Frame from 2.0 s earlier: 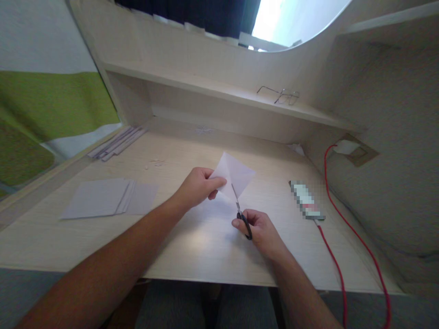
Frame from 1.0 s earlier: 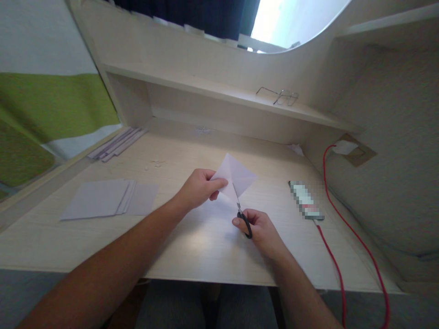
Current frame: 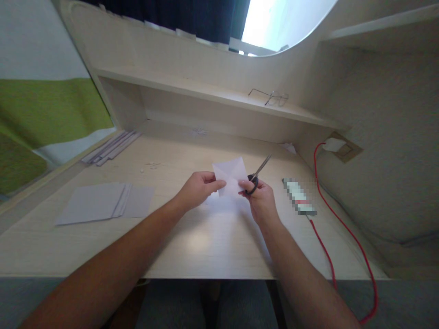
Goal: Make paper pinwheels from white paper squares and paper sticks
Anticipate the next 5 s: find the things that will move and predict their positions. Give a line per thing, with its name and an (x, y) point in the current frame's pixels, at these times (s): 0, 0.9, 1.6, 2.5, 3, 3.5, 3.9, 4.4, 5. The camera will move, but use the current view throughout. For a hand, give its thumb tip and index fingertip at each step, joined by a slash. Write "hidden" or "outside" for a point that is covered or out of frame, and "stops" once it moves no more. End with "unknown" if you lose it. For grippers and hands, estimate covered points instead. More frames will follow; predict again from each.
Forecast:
creased white paper square: (230, 176) (225, 169) (219, 162) (225, 168) (224, 169) (226, 172) (228, 175) stops
black-handled scissors: (255, 176) (240, 187) (240, 207) stops
left hand: (226, 183)/(225, 185) (221, 176)/(217, 179) (213, 167)/(212, 170) (220, 174)/(219, 177) (220, 174)/(218, 177) (221, 177)/(219, 181) (223, 180)/(221, 184) stops
right hand: (239, 182)/(242, 183) (227, 193)/(232, 198) (232, 216)/(239, 224) (230, 216)/(237, 223) stops

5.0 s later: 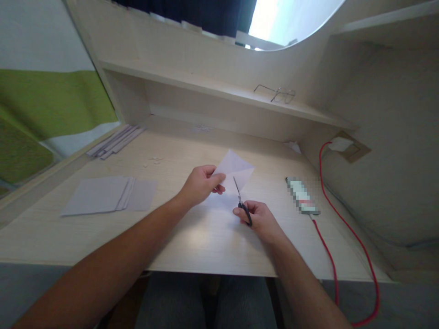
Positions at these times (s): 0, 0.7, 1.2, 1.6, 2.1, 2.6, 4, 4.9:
creased white paper square: (232, 172) (232, 172) (225, 163) (232, 186) (236, 175) (226, 164) (225, 167) (225, 169)
black-handled scissors: (241, 204) (241, 203) (241, 209) (256, 174) (258, 176) (242, 202) (236, 205) (236, 206)
left hand: (227, 176)/(225, 180) (226, 177)/(224, 180) (220, 169)/(218, 171) (222, 185)/(221, 187) (228, 182)/(227, 186) (218, 170)/(216, 174) stops
right hand: (232, 210)/(243, 219) (232, 210)/(242, 219) (234, 217)/(242, 225) (242, 183)/(246, 178) (241, 182)/(242, 180) (234, 209)/(235, 217) (228, 213)/(235, 225) (228, 214)/(235, 223)

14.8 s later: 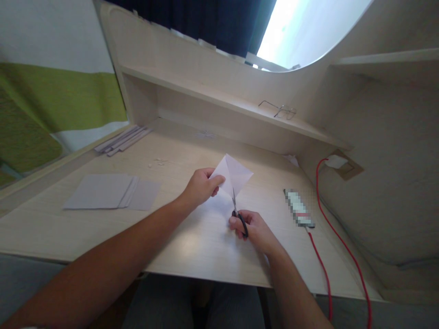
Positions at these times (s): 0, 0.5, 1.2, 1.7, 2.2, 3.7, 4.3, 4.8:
left hand: (225, 179)/(219, 187) (224, 179)/(218, 187) (224, 179)/(218, 186) (224, 180)/(218, 188) (223, 180)/(218, 188) (227, 185)/(221, 192) (227, 185)/(221, 192) (226, 180)/(225, 175)

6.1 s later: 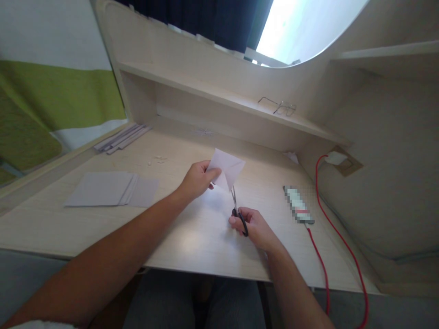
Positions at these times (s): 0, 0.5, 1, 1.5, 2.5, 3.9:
creased white paper square: (226, 169) (226, 169) (228, 173) (228, 172) (231, 177) (230, 178)
left hand: (222, 171)/(221, 174) (222, 170)/(220, 173) (225, 174)/(223, 177) (227, 174)/(224, 173) (229, 179)/(226, 176) (228, 179)/(226, 177)

